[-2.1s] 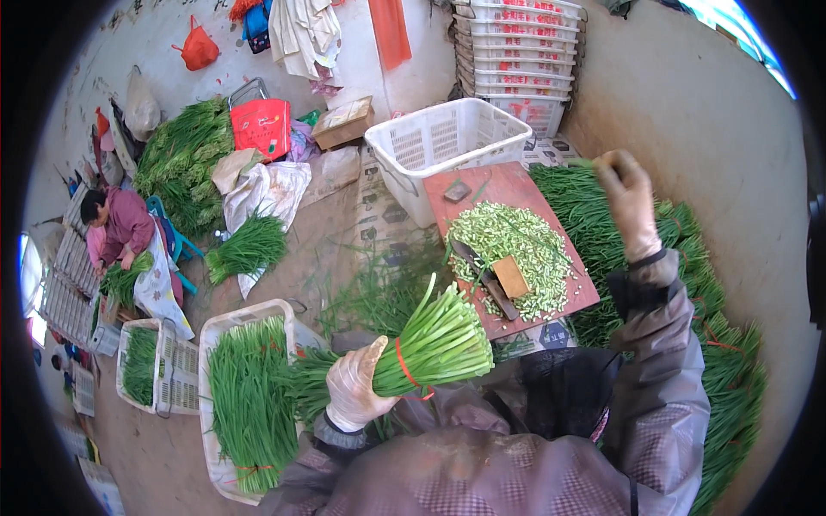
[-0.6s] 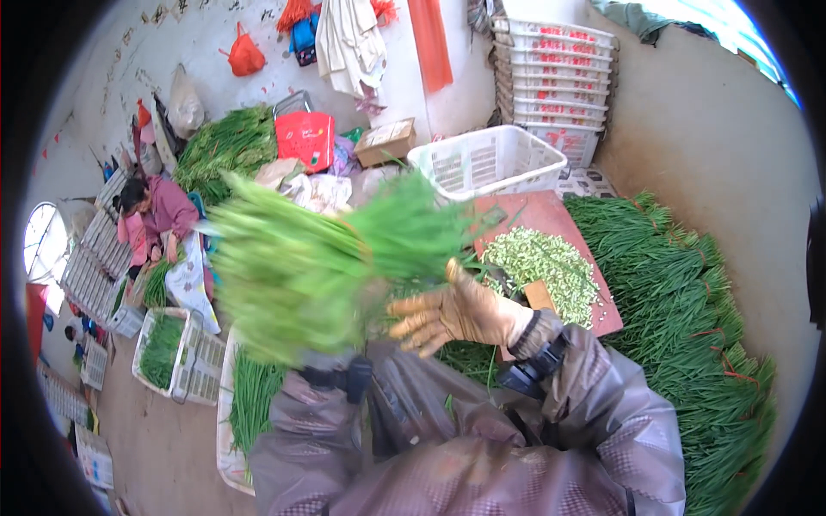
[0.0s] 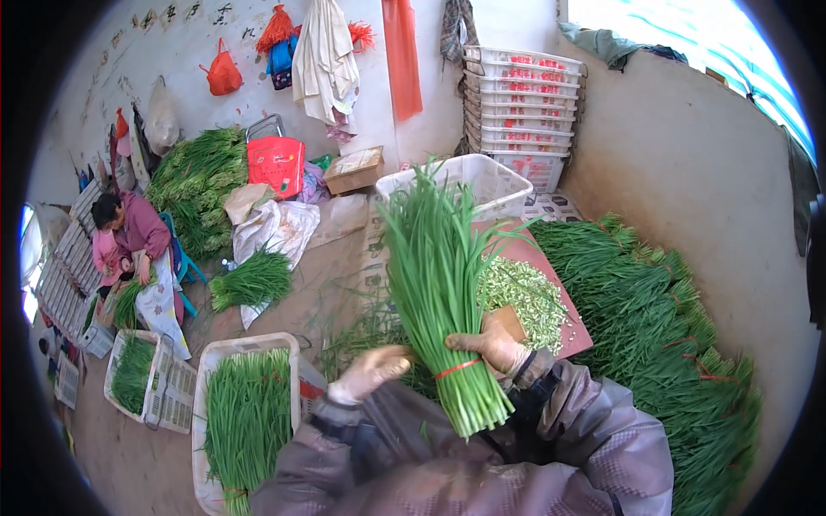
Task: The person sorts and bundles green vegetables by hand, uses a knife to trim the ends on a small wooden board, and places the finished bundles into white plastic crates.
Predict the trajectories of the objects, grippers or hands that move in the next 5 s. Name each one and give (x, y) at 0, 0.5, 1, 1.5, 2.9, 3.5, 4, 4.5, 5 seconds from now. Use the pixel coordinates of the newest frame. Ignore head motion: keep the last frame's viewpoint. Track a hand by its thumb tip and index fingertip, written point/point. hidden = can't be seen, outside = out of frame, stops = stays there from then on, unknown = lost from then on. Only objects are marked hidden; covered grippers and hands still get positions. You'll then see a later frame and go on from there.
bundle of green chives tied with red string: (441, 303) (418, 326) (434, 334) (439, 346) (442, 349) (437, 348) (440, 352) (477, 332) (446, 346)
left hand: (404, 365)/(406, 352) (420, 340)/(430, 334) (426, 347)/(434, 337) (428, 352)/(438, 343) (426, 357)/(438, 351) (425, 357)/(438, 348) (433, 350)/(443, 345) (417, 371)/(422, 393) (429, 347)/(458, 344)
right hand: (449, 341)/(443, 314) (429, 335)/(449, 301) (447, 342)/(452, 322) (471, 328)/(467, 323) (509, 260)/(517, 237) (484, 307)/(463, 302) (437, 377)/(475, 319) (494, 331)/(502, 304) (481, 322)/(467, 319)

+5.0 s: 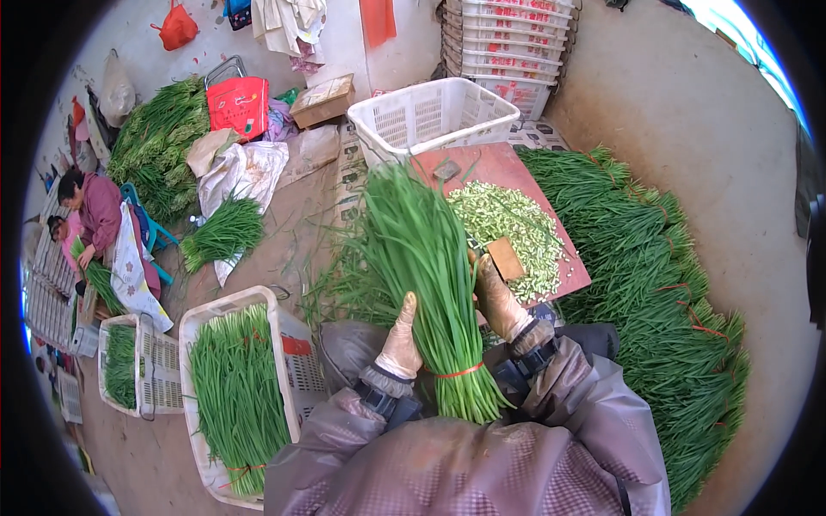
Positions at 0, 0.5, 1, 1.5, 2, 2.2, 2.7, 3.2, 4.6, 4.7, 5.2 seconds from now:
bundle of green chives tied with red string: (432, 290) (437, 290) (424, 297) (428, 298) (437, 298) (429, 298) (440, 285) (443, 284) (448, 282) (453, 282) (444, 282)
single chive stalk: hidden hidden hidden (420, 341) (467, 289) (566, 191) hidden hidden hidden hidden hidden
left hand: (414, 295)/(446, 287) (427, 304)/(449, 298) (419, 302)/(434, 294) (413, 299)/(437, 304) (428, 300)/(452, 301) (417, 305)/(438, 304) (438, 315)/(440, 294) (419, 304)/(428, 285) stops
right hand: (472, 261)/(453, 256) (447, 318)/(460, 258) (434, 336)/(442, 327) (435, 351)/(436, 351) (469, 270)/(466, 272) (563, 207)/(556, 209) (455, 267)/(462, 230) (471, 268)/(474, 236) (532, 186)/(525, 183) (528, 182)/(559, 154) (461, 287)/(454, 264)

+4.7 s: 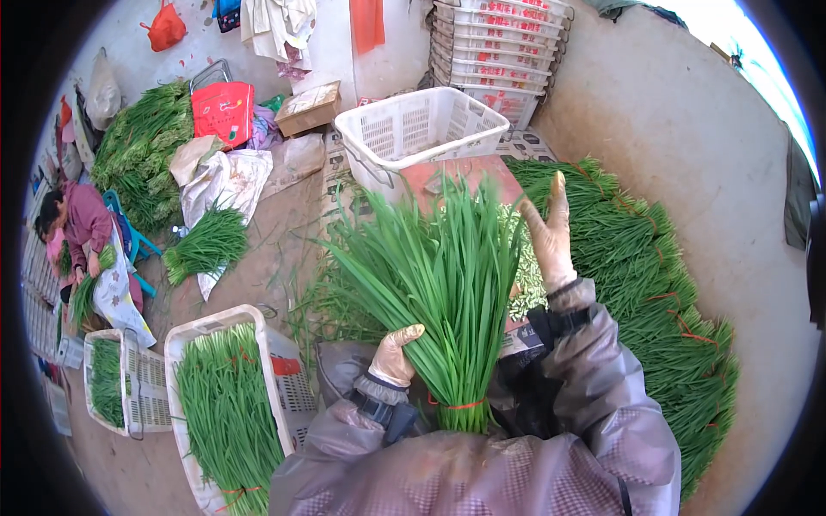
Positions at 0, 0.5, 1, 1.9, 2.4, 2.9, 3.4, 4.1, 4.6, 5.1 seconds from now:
bundle of green chives tied with red string: (447, 303) (438, 305) (437, 305) (437, 313) (427, 311) (436, 307) (432, 310) (392, 294) (471, 242) (479, 267)
left hand: (417, 328)/(427, 312) (414, 327)/(424, 311) (413, 328)/(424, 312) (428, 327)/(432, 306) (431, 331)/(431, 310) (428, 329)/(427, 303) (429, 328)/(427, 304) (344, 295)/(362, 279) (396, 288)/(459, 287) (496, 333)/(429, 222)
right hand: (524, 203)/(555, 173) (457, 310)/(450, 287) (454, 315)/(447, 294) (460, 248)/(464, 210) (408, 276)/(397, 214) (509, 191)/(509, 156) (425, 289)/(424, 285) (506, 316)/(503, 265) (471, 291)/(472, 247) (482, 299)/(463, 222)

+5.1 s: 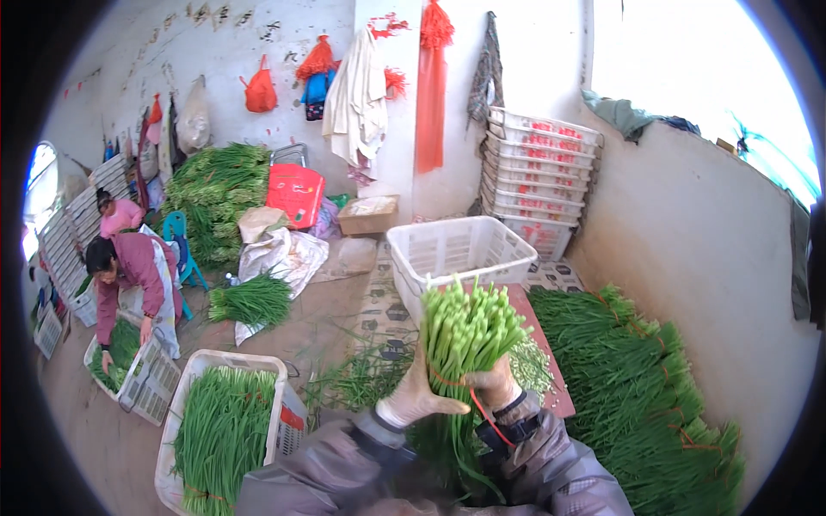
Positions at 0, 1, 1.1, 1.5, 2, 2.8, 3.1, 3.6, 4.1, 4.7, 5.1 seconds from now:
bundle of green chives tied with red string: (462, 361) (387, 388) (386, 388) (398, 395) (379, 375) (257, 381) (225, 377) (181, 393) (202, 445) stops
left hand: (466, 413)/(433, 323) (409, 427)/(402, 382) (402, 430)/(396, 381) (384, 418)/(382, 376) (402, 412)/(372, 361) (270, 395)/(255, 363) (238, 389)/(229, 369) (208, 454)/(196, 455) (215, 475)/(204, 481) (193, 481)/(185, 478) (189, 477)/(183, 476)
right hand: (458, 383)/(458, 328) (406, 420)/(396, 375) (404, 420)/(394, 379) (430, 373)/(423, 325) (427, 332)/(426, 275) (307, 423)/(272, 340) (281, 420)/(237, 351) (200, 381)/(163, 368) (202, 452)/(181, 452) (204, 454)/(183, 451) (201, 440)/(191, 425)

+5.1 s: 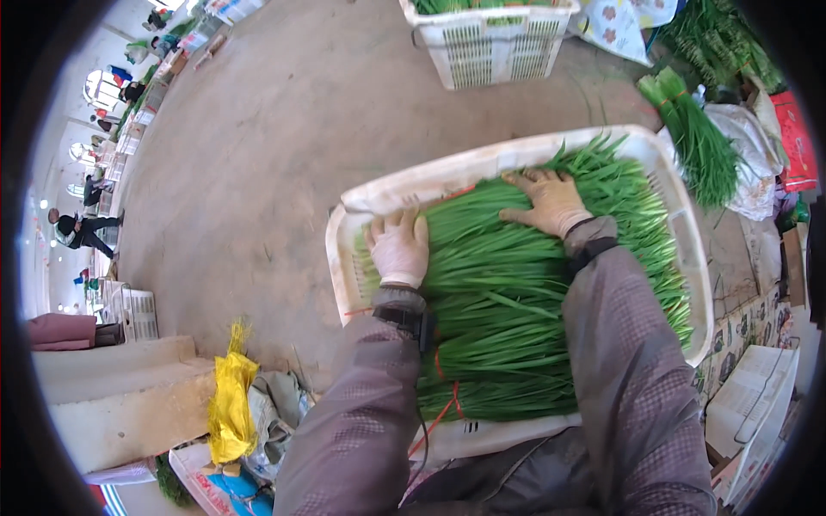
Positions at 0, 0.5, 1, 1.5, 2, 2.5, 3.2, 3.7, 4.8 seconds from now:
bundle of green chives tied with red string: (488, 217) (488, 223) (492, 226) (490, 213) (490, 214) (486, 221) (497, 201) stops
left hand: (420, 223)/(412, 208) (423, 235)/(413, 219) (399, 225)/(393, 208) (416, 229)/(397, 208) (496, 222)/(490, 188) (534, 218)/(525, 186) (538, 214)/(530, 180) unknown
right hand: (505, 217)/(513, 175) (503, 225)/(509, 178) (515, 218)/(527, 177) (516, 217)/(529, 176) (537, 181)/(550, 158) (544, 188)/(552, 171) (545, 308)/(552, 261) (541, 304)/(549, 255) (712, 399)/(732, 372)

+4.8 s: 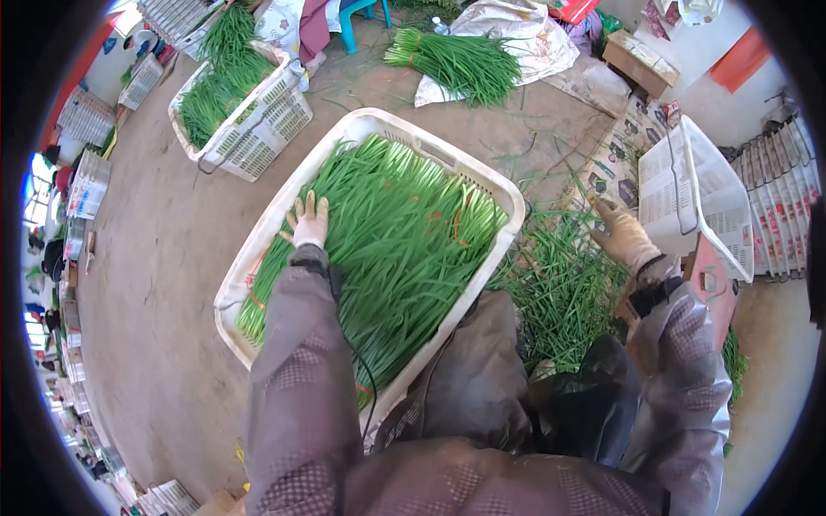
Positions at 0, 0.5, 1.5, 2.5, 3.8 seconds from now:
left hand: (327, 207)/(309, 195) (380, 326)/(327, 277) (446, 312)/(403, 260) (337, 278)/(333, 280) (359, 254)/(328, 232)
right hand: (595, 232)/(595, 196) (467, 226)/(467, 218) (600, 254)/(600, 238) (604, 312)/(605, 301) (583, 329)/(582, 317)

